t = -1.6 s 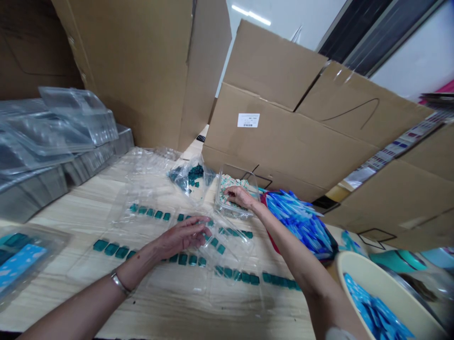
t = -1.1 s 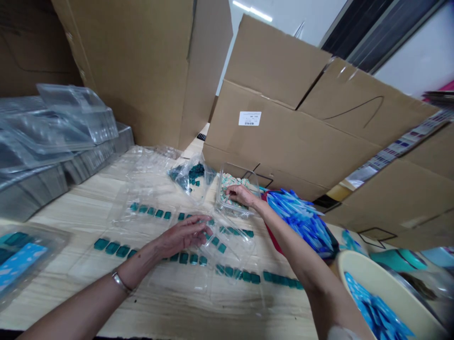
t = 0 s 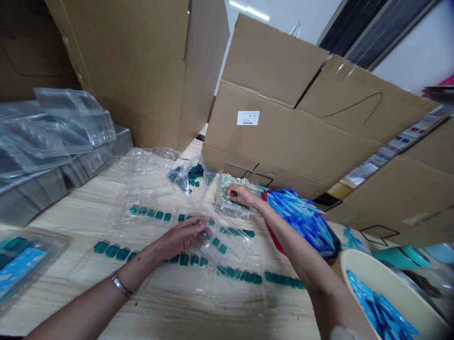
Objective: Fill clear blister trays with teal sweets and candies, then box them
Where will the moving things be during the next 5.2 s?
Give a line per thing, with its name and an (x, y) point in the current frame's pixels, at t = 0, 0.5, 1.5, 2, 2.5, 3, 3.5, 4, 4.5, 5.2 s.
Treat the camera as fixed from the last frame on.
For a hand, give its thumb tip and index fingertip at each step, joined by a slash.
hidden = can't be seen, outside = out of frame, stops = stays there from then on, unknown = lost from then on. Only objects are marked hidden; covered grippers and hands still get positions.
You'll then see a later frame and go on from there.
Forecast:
clear blister tray: (229, 246) (229, 245) (224, 232) (216, 241) (216, 242) (218, 242) (228, 244) stops
stack of pastel candies: (229, 195) (232, 191) (230, 212) (205, 236) (205, 235) (202, 235) (208, 238) (207, 242) stops
blue candy tube: hidden hidden hidden hidden hidden hidden hidden hidden (279, 219) (253, 233)
left hand: (203, 226)/(210, 221) (203, 225)/(209, 221) (202, 221)/(209, 216) (201, 222)/(208, 216) (203, 225)/(210, 220) (204, 226)/(210, 219) (207, 229)/(213, 221) (209, 231)/(216, 225) (211, 234)/(217, 227) (210, 233)/(218, 228)
right hand: (230, 198)/(228, 197) (231, 195)/(232, 191) (232, 217)/(230, 207) (207, 235)/(205, 231) (210, 235)/(208, 233) (223, 211)/(222, 206) (293, 214)/(286, 211) (300, 222)/(294, 218) (280, 220)/(277, 215) (266, 238)/(265, 231)

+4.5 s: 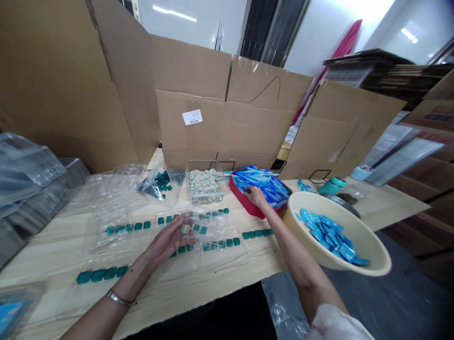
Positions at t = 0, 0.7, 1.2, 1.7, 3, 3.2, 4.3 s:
clear blister tray: (202, 228) (201, 226) (210, 227) (221, 228) outside outside outside
blister tray with teal sweets: (109, 273) (109, 273) (109, 273) (109, 273) (111, 273) (107, 272) (71, 332)
stack of pastel candies: (186, 229) (183, 231) (191, 230) (199, 232) outside hidden hidden
blue candy tube: (245, 192) (216, 207) (207, 213) (214, 211) outside outside outside
light blue sachet: hidden hidden hidden (309, 197) outside outside outside
left hand: (184, 221)/(190, 214) (184, 220)/(191, 215) (187, 223)/(192, 214) (190, 223)/(196, 215) outside outside outside
right hand: (246, 193)/(243, 189) (226, 206)/(226, 202) (304, 213)/(296, 211) (305, 200)/(301, 197) (112, 297)/(111, 276) (106, 324)/(102, 285) outside

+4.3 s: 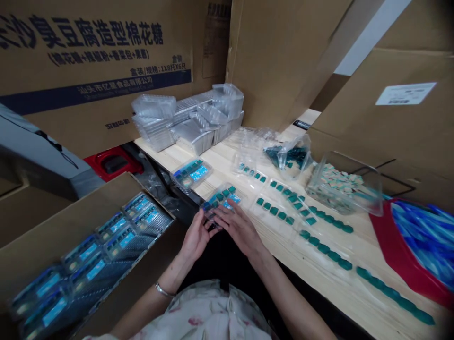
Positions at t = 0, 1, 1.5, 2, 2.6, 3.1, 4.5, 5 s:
blister tray with teal sweets: (220, 197) (220, 195) (216, 191) (183, 200) (204, 200) (214, 200) (216, 199) (213, 192)
stack of pastel candies: hidden hidden (222, 220) hidden hidden hidden (221, 220) (212, 215)
blue candy tube: (211, 202) (210, 202) (208, 205) (208, 205) hidden hidden (210, 201) (207, 191)
left hand: (203, 212)/(208, 209) (195, 209)/(195, 202) (199, 186)/(202, 177) (188, 193)/(197, 186) (207, 193)/(214, 186) (217, 192)/(224, 187) (205, 202)/(193, 194) (200, 200)/(199, 196)
right hand: (229, 213)/(228, 199) (231, 203)/(234, 204) (228, 207)/(229, 202) (219, 207)/(217, 205) (211, 213)/(201, 207) (218, 212)/(207, 209) (230, 207)/(239, 194) (233, 188)/(232, 181)

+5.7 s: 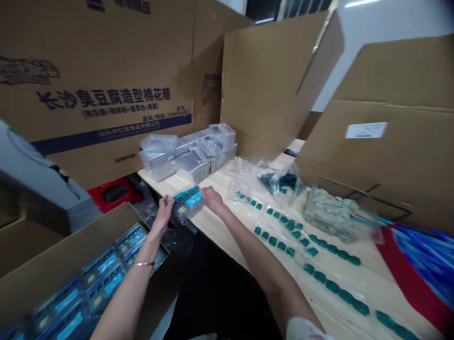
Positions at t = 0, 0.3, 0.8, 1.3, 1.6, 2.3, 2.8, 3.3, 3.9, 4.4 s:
clear blister tray: (245, 189) (248, 193) (244, 191) (264, 204) (298, 213) (319, 241) (318, 242) (319, 244) stops
left hand: (174, 197)/(172, 195) (180, 198)/(172, 188) (228, 191)/(228, 194) (251, 196)/(252, 190) (280, 200)/(282, 194) (306, 211)/(309, 211) (299, 214)/(306, 217) (299, 216)/(304, 219) stops
right hand: (202, 190)/(203, 192) (238, 200)/(234, 197) (246, 198)/(241, 197) (293, 217)/(298, 203) (328, 224)/(332, 213) (367, 215)/(355, 212) (342, 213)/(341, 211) (346, 207)/(342, 206) (338, 217)/(334, 218) (337, 211)/(332, 211)

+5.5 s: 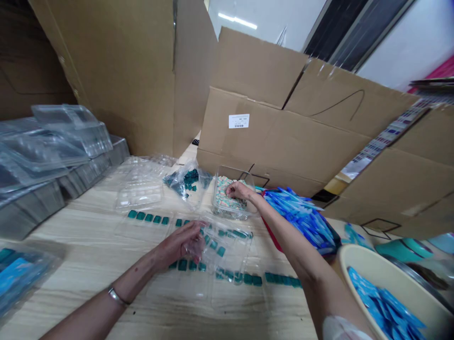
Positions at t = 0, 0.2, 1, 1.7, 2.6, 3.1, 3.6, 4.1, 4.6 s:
small bunch of pastel candies: (228, 193) (228, 191) (225, 192) (224, 191) (228, 187) (228, 190) (231, 185) stops
right hand: (230, 196)/(229, 195) (230, 197)/(230, 196) (220, 193)/(223, 193) (225, 195)/(223, 194) (229, 188)/(228, 188) (231, 193)/(227, 193) (233, 188)/(230, 190) stops

